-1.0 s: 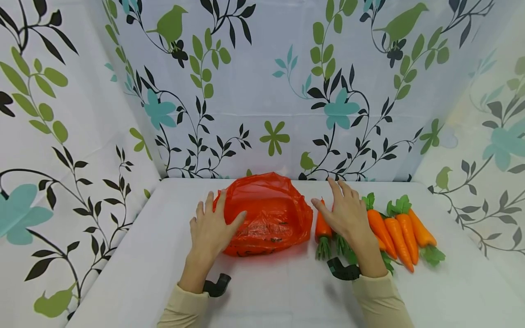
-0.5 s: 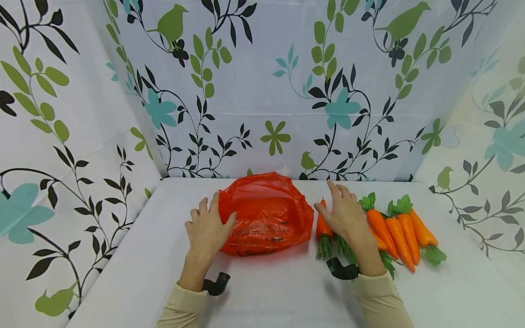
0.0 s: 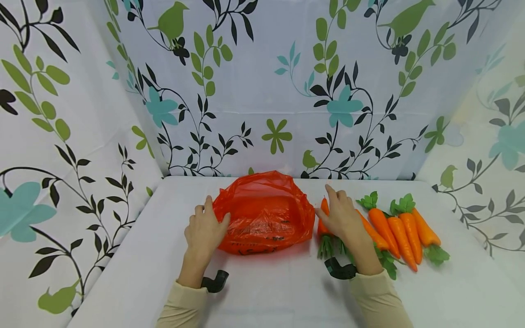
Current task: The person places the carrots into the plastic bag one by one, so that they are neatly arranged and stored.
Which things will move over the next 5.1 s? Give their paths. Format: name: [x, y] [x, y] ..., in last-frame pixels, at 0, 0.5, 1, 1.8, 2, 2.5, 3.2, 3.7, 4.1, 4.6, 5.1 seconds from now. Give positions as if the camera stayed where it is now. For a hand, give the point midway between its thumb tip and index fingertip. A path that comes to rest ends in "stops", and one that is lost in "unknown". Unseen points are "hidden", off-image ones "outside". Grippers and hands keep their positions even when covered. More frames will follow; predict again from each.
orange carrot with green stalks: [323, 224] [323, 224] [323, 224] [319, 216] [317, 216] [316, 214] [318, 205] [320, 194] [319, 189] [314, 184] [301, 183]
left hand: [215, 205] [210, 212] stops
right hand: [317, 197] [316, 204] [318, 212] [313, 229] [313, 230] [312, 229] [316, 216] [318, 205] [318, 199] [315, 194] [304, 192]

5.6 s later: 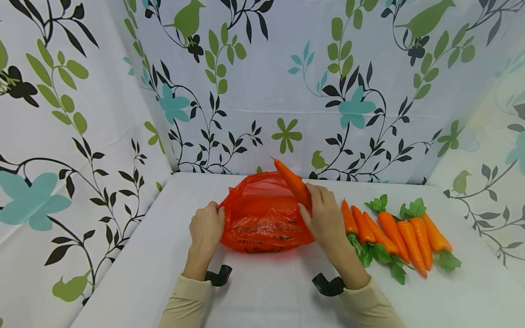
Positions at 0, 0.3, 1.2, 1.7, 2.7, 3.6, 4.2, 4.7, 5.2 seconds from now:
orange carrot with green stalks: [295, 185] [284, 188] [262, 211] [262, 221] [264, 234] stops
right hand: [298, 194] [289, 198] [269, 217] [272, 225] [271, 235] [271, 234] [272, 223] [286, 206] [300, 200]

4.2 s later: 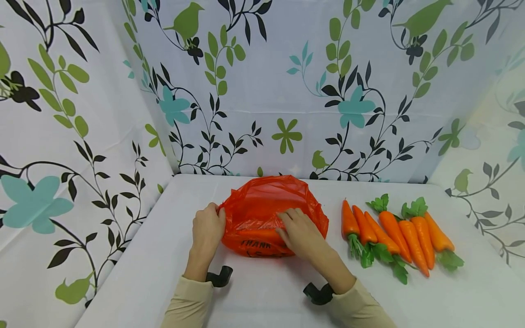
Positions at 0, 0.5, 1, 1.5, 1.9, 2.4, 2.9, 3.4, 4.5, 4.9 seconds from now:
orange carrot with green stalks: [349, 220] [349, 220] [349, 220] [349, 220] [349, 220] [349, 220] [349, 220] [349, 220] [338, 212] [336, 205]
right hand: [273, 223] [287, 206] [301, 200] [315, 197] [324, 197] [328, 202] [333, 208] [334, 214] [337, 222] [335, 222]

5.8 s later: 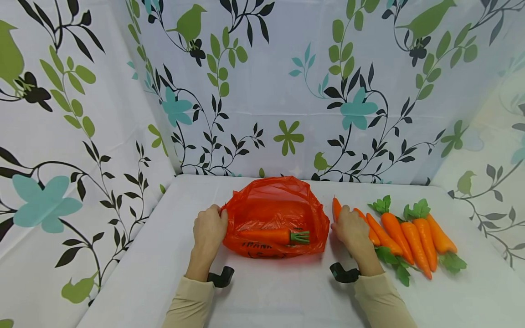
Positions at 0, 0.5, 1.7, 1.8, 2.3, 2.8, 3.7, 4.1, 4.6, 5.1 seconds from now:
orange carrot with green stalks: [337, 211] [338, 206] [337, 194] [336, 192] [334, 188] [328, 186] [306, 189] [292, 196] [282, 205] [275, 211]
right hand: [335, 221] [334, 215] [334, 199] [334, 198] [330, 195] [327, 192] [308, 197] [296, 204] [286, 211] [280, 216]

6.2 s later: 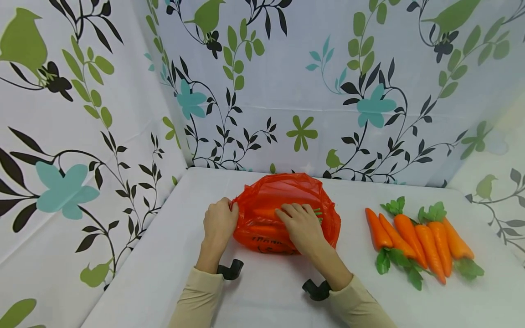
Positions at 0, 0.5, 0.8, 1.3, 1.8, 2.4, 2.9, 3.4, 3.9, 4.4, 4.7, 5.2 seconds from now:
orange carrot with green stalks: [272, 214] [271, 217] [273, 215] [274, 222] [274, 222] [274, 222] [280, 222] stops
right hand: [276, 217] [277, 217] [281, 216] [282, 219] [280, 220] [278, 224] [279, 219] [290, 204] [312, 193] [336, 190] [347, 193] [354, 207]

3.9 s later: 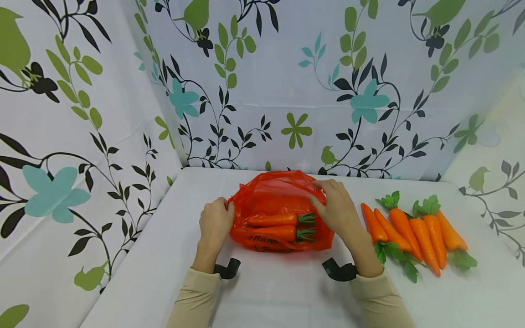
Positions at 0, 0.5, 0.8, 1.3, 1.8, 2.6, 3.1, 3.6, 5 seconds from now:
orange carrot with green leaves: [373, 224] [373, 224] hidden hidden hidden hidden [367, 233] [364, 226] [358, 195]
right hand: [307, 190] [331, 186] [342, 189] [349, 203] [354, 212] [358, 217] [358, 218] [356, 219] [353, 192]

